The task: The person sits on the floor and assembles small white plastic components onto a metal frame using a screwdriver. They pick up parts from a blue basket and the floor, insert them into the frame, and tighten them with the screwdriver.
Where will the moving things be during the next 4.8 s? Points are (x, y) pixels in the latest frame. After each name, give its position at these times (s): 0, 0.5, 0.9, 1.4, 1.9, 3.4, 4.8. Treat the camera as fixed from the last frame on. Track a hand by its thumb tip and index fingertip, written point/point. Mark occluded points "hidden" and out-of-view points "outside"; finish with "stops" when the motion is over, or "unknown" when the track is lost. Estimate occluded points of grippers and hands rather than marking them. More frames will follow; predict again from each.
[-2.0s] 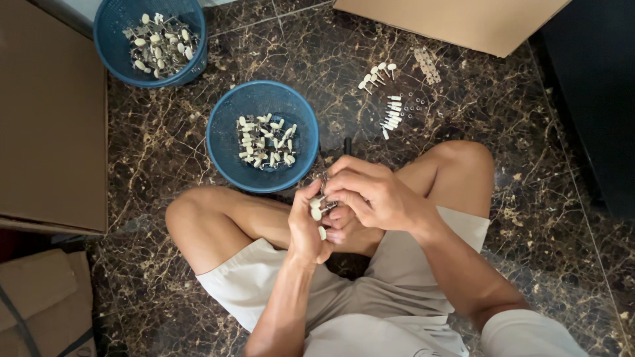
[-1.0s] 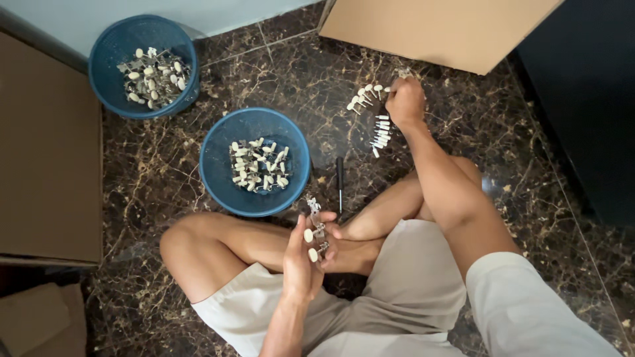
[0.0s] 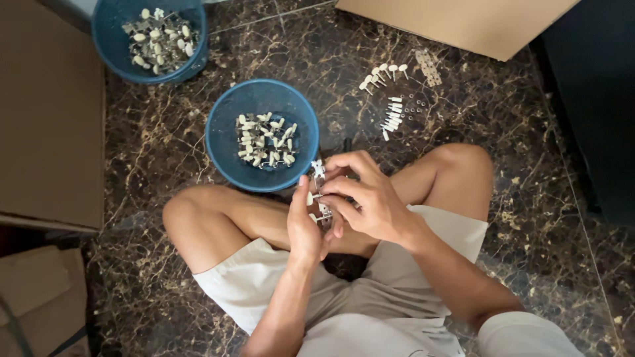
metal tuner mounting plate: (320, 193) (316, 190) (311, 187) (307, 195) (307, 193) (312, 173) (295, 190)
white-knobbed tuning key: (313, 198) (321, 185) (329, 173) (414, 62) (407, 66) stops
white-knobbed tuning key: (316, 218) (317, 214) (308, 209) (305, 222) (304, 222) (310, 209) (416, 67)
left hand: (301, 184)/(336, 180) (308, 187)/(319, 182) (301, 178)/(327, 165) (296, 194)/(322, 179) (295, 191)/(323, 176) (300, 162)/(324, 135) (280, 186)/(303, 166)
right hand: (322, 197)/(322, 192) (313, 205)/(324, 201) (339, 176)/(342, 176) (417, 69)/(417, 76) (417, 79)/(407, 80) (324, 201)/(318, 202) (417, 74)/(415, 79)

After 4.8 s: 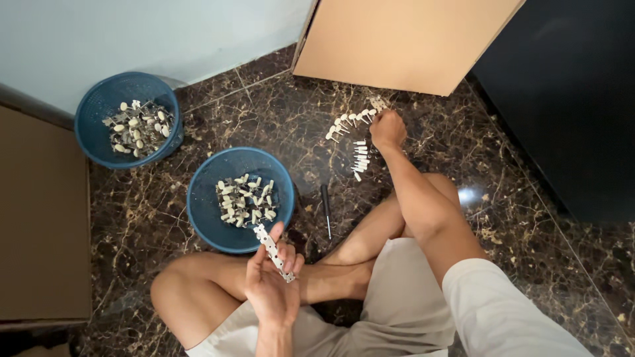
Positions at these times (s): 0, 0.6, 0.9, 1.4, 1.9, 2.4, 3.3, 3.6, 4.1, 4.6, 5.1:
metal tuner mounting plate: (274, 252) (288, 226) (301, 224) (376, 156) (396, 101) (397, 105) (396, 116) stops
three-key guitar tuner assembly: hidden hidden hidden hidden hidden hidden (249, 190) (254, 191) (257, 186) (232, 193) (250, 196)
left hand: (262, 248)/(281, 225) (282, 222)/(291, 202) (293, 223)/(299, 199) (347, 178)/(353, 162) (339, 203)/(345, 196) (338, 203)/(343, 197) (265, 194)/(261, 188) (272, 195)/(265, 190) (255, 185)/(251, 186) (208, 183)/(212, 182) (240, 188)/(232, 186)
right hand: (376, 118)/(376, 122) (305, 244)/(306, 230) (315, 237)/(315, 229) (374, 169)/(376, 169) (397, 108)/(396, 107) (399, 107)/(403, 104) (323, 205)/(331, 195) (321, 203)/(328, 190) (319, 203)/(326, 190) (317, 202)/(319, 180) (318, 200)/(319, 179)

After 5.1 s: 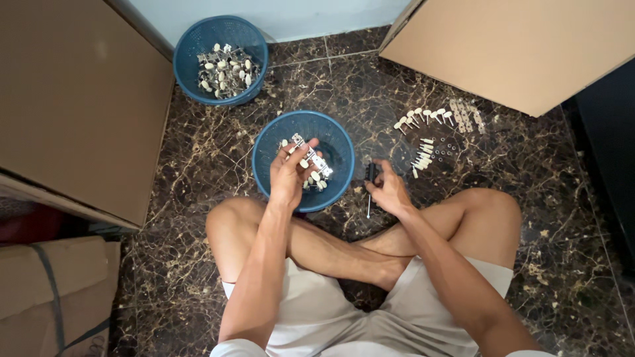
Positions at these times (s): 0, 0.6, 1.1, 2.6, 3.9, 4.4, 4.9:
black-handled screwdriver: (371, 184) (371, 184) (416, 164) (453, 220) stops
three-key guitar tuner assembly: (312, 157) (298, 157) (321, 191) (355, 237) (356, 228) (355, 233) (356, 236)
left hand: (306, 147)/(298, 143) (299, 144)/(296, 134) (301, 175)/(324, 152) (340, 230)/(348, 201) (341, 218)/(352, 193) (339, 221)/(349, 196) (340, 224)/(349, 198)
right hand: (368, 182)/(374, 162) (368, 182)/(375, 162) (418, 163)/(445, 137) (498, 229)/(537, 228) (476, 232)/(510, 225) (495, 228)/(516, 213) (496, 233)/(525, 214)

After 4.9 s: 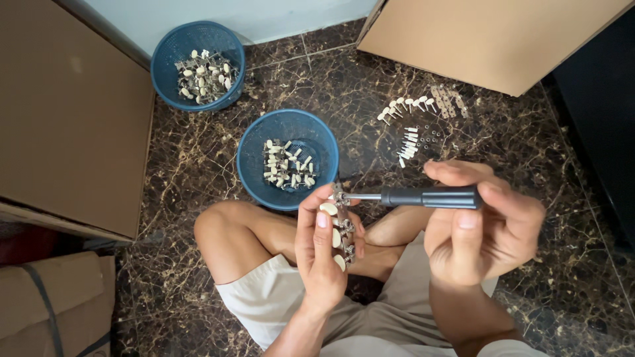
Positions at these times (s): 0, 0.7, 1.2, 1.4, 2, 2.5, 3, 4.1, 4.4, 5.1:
black-handled screwdriver: (413, 197) (411, 205) (414, 201) (404, 205) (402, 206) (402, 204) (406, 203) (405, 196) (407, 198) (399, 199)
left hand: (322, 217)/(331, 190) (322, 217)/(330, 189) (323, 214)/(322, 175) (316, 214)/(317, 174) (316, 215)/(319, 176) stops
right hand: (468, 211)/(493, 188) (455, 223)/(482, 202) (456, 219)/(485, 196) (451, 227)/(467, 198) (445, 230)/(471, 209) (447, 221)/(467, 204) (447, 221)/(474, 205) (446, 211)/(469, 196) (443, 214)/(476, 202) (444, 213)/(457, 183)

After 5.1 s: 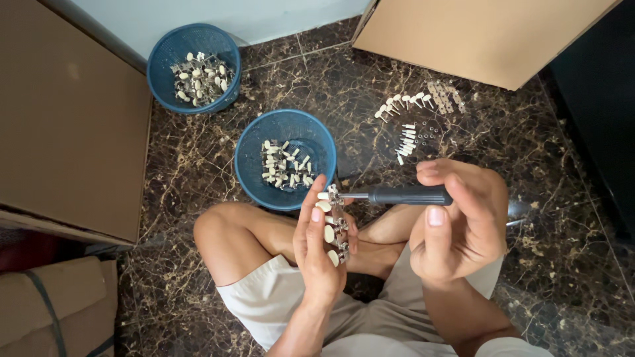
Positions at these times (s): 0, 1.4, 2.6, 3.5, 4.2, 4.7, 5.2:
right hand: (442, 208)/(454, 178) (435, 209)/(457, 192) (435, 202)/(458, 191) (426, 202)/(445, 182) (433, 205)/(458, 186) (422, 201)/(442, 184) (427, 203)/(448, 187)

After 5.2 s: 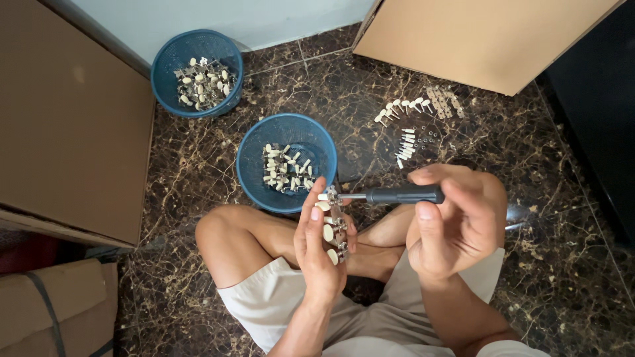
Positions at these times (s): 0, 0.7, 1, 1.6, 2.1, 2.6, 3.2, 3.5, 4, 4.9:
black-handled screwdriver: (391, 195) (393, 198) (394, 195) (391, 200) (390, 200) (397, 202) (366, 172) (361, 177) stops
three-key guitar tuner assembly: (333, 225) (335, 225) (334, 225) (334, 226) (341, 228) (345, 230) (343, 231) (344, 229) (346, 229) (348, 217)
left hand: (316, 211)/(320, 179) (318, 210)/(321, 178) (318, 210)/(321, 178) (318, 210)/(321, 178) (322, 207)/(339, 181) (326, 208)/(345, 182) (323, 206)/(346, 182) (323, 208)/(347, 182) (329, 213)/(334, 185) (350, 217)/(325, 185)
right hand: (427, 205)/(447, 188) (433, 211)/(443, 191) (431, 204)/(454, 187) (432, 213)/(440, 194) (406, 205)/(428, 192) (413, 207)/(439, 196) (367, 156)/(371, 148) (362, 163)/(369, 156) (360, 204)/(364, 197) (353, 203)/(357, 195)

